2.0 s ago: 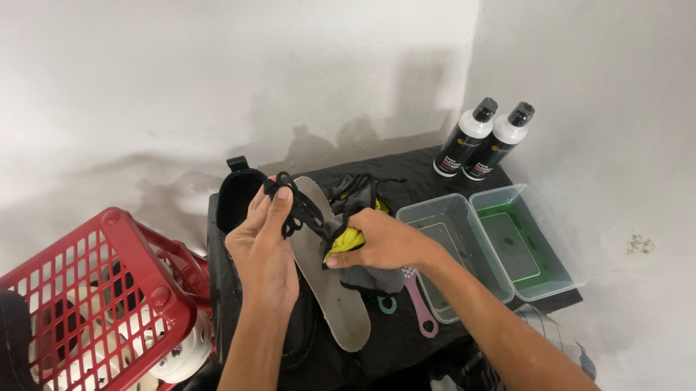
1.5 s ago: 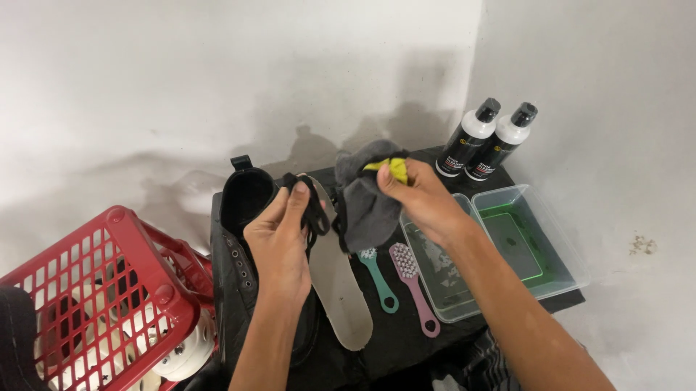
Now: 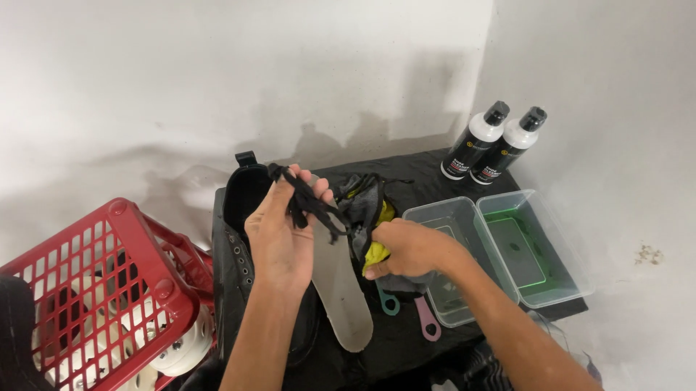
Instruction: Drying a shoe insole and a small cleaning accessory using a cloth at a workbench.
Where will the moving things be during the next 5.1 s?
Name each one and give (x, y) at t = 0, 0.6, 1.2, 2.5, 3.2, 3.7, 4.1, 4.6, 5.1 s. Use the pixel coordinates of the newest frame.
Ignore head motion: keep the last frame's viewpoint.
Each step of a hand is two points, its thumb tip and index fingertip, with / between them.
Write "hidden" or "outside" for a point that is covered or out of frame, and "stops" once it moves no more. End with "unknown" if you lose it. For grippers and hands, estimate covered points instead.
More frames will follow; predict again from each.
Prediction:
grey and yellow microfiber cloth: (378, 252) (374, 195) (382, 192) (363, 232) (355, 240) (384, 206) (353, 219) (352, 237) (372, 221)
black shoelace: (308, 202) (320, 220) (336, 216) (330, 226) (327, 218) (311, 211) (315, 215) (328, 236) (336, 238)
left hand: (290, 174)/(301, 167) (319, 204)/(339, 208) (320, 207)/(353, 224) (354, 218)/(344, 189) (344, 209)/(342, 200) (296, 181)/(310, 183) (292, 196)/(311, 181) (325, 242)/(326, 206) (353, 212)/(346, 217)
right hand: (365, 272)/(380, 258) (382, 175)/(397, 208) (386, 183)/(405, 208) (342, 242)/(361, 250) (333, 252)/(349, 249) (362, 213)/(375, 206) (366, 208)/(351, 214) (335, 238)/(333, 222) (363, 192)/(364, 199)

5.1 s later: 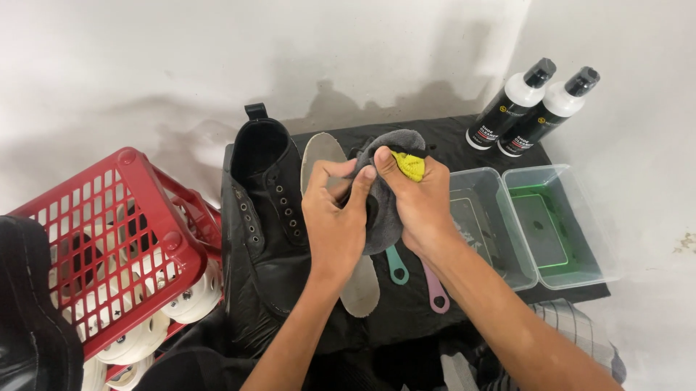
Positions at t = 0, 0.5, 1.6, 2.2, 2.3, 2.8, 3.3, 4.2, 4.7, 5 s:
grey and yellow microfiber cloth: (387, 182) (455, 139) (374, 197) (368, 200) (369, 200) (402, 227) (413, 184) (397, 179) (445, 149) (463, 141)
black shoelace: (348, 198) (346, 211) (344, 161) (337, 164) (340, 164) (335, 182) (349, 186) (357, 191) (384, 212) (388, 197)
left hand: (368, 170)/(360, 176) (378, 182)/(369, 201) (347, 156)/(370, 171) (346, 166)/(353, 174) (348, 164)/(359, 172) (309, 142)/(320, 160) (336, 158)/(378, 167) (389, 180)/(400, 164) (408, 213)/(362, 224) (397, 208)/(394, 223)
right hand: (380, 151)/(380, 159) (474, 84)/(464, 108) (346, 193)/(351, 187) (352, 200)/(374, 218) (351, 205)/(369, 214) (386, 241)/(414, 247) (424, 136)/(422, 175) (383, 147)/(394, 178) (473, 94)/(428, 112) (531, 92)/(453, 98)

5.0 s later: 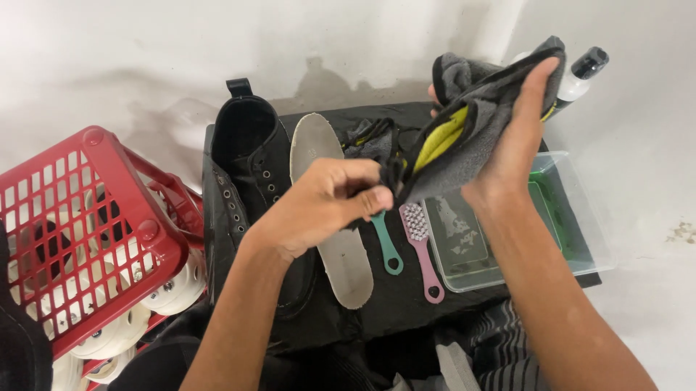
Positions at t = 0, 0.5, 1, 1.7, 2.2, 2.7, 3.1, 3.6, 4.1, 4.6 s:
grey and yellow microfiber cloth: (470, 122) (390, 154) (361, 177) (399, 179) (388, 161) (464, 106) (389, 141) (388, 130) (413, 126) (379, 144)
black shoelace: (385, 182) (349, 112) (320, 122) (315, 149) (352, 179) (363, 212) (357, 131) (360, 180) (377, 166) (351, 154)
left hand: (395, 195)/(391, 211) (362, 129)/(375, 122) (318, 125)/(338, 137) (319, 118)/(329, 112) (366, 166)/(378, 157) (389, 199)/(400, 200) (363, 148)/(360, 139) (398, 155)/(380, 120) (382, 170)/(394, 154) (363, 150)/(353, 132)
right hand: (553, 65)/(459, 72) (471, 113)/(401, 95) (326, 194)/(326, 201) (377, 179)/(385, 200) (364, 134)/(364, 157) (473, 58)/(459, 89) (429, 99)/(364, 131) (376, 134)/(382, 115) (426, 85)/(399, 109) (408, 111)/(376, 134)

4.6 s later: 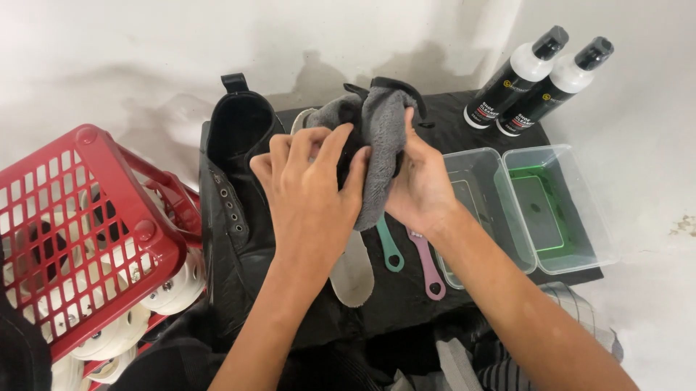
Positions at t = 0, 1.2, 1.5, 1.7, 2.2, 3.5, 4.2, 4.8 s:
grey and yellow microfiber cloth: (378, 141) (366, 167) (397, 142) (459, 103) (376, 162) (368, 163) (387, 151) (391, 141)
black shoelace: (350, 152) (351, 175) (352, 181) (375, 153) (343, 155) hidden (342, 148) (356, 164)
left hand: (363, 148)/(352, 129) (341, 159)/(356, 169) (385, 165)/(389, 189) (372, 161)/(386, 166) (352, 138)/(368, 123) (336, 158)/(366, 149) (337, 149)/(338, 128) (370, 165)/(369, 145)
right hand: (409, 107)/(375, 131) (359, 148)/(350, 147) (405, 104)/(393, 117) (492, 51)/(446, 66) (359, 143)/(354, 149) (343, 151)/(347, 161) (384, 100)/(374, 135) (381, 106)/(385, 119)

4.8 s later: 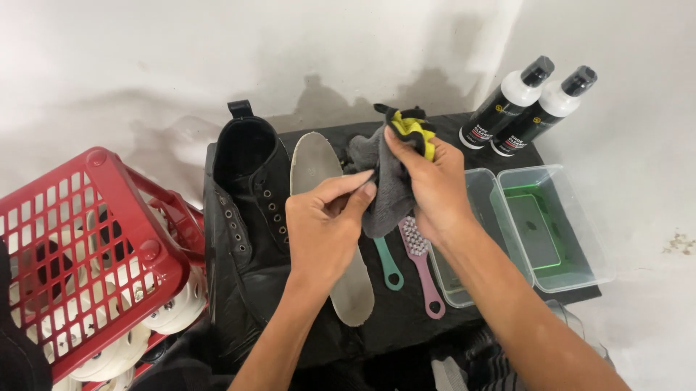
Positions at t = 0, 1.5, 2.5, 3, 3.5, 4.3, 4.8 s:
grey and yellow microfiber cloth: (391, 165) (371, 196) (380, 200) (369, 204) (365, 209) (383, 199) (365, 202)
black shoelace: (359, 187) (336, 223) (353, 209) (344, 197) (336, 202) (351, 205) (336, 170)
left hand: (372, 188)/(371, 169) (338, 176)/(346, 171) (369, 181)/(366, 164) (340, 162)/(341, 151) (322, 163)/(337, 161) (372, 164)/(365, 163) (333, 143)/(332, 140)
right hand: (382, 132)/(386, 144) (359, 201)/(349, 188) (378, 209)/(377, 203) (369, 210)/(368, 214) (363, 216)/(360, 217) (376, 198)/(371, 200) (362, 209)/(371, 217)

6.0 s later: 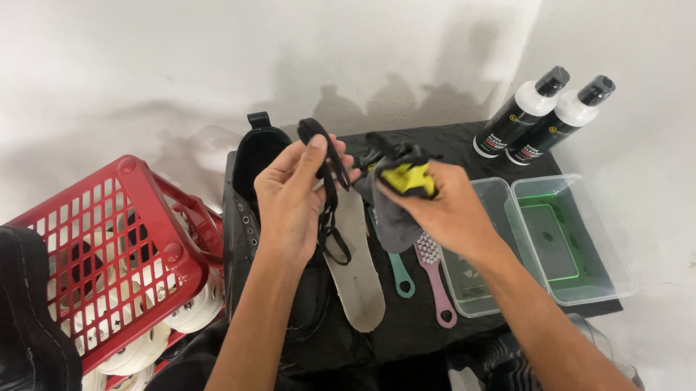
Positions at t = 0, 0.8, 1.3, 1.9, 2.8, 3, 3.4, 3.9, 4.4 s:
grey and yellow microfiber cloth: (400, 190) (388, 201) (394, 198) (403, 188) (416, 169) (401, 186) (391, 200) (397, 208) (394, 200)
black shoelace: (328, 185) (353, 251) (364, 225) (371, 219) (352, 200) (367, 191) (361, 181) (371, 199) (379, 202)
left hand: (322, 140)/(333, 138) (385, 213)/(397, 191) (389, 222)/(407, 231) (390, 210)/(401, 231) (360, 177)/(376, 211) (354, 176)/(380, 188) (369, 184)/(368, 169) (391, 196)/(392, 211) (387, 205)/(393, 179)
right hand: (379, 187)/(381, 189) (378, 204)/(373, 199) (391, 197)/(388, 195) (394, 182)/(403, 188) (411, 160)/(418, 170) (392, 173)/(398, 180) (388, 125)/(385, 149) (396, 127)/(391, 150) (408, 132)/(399, 155)

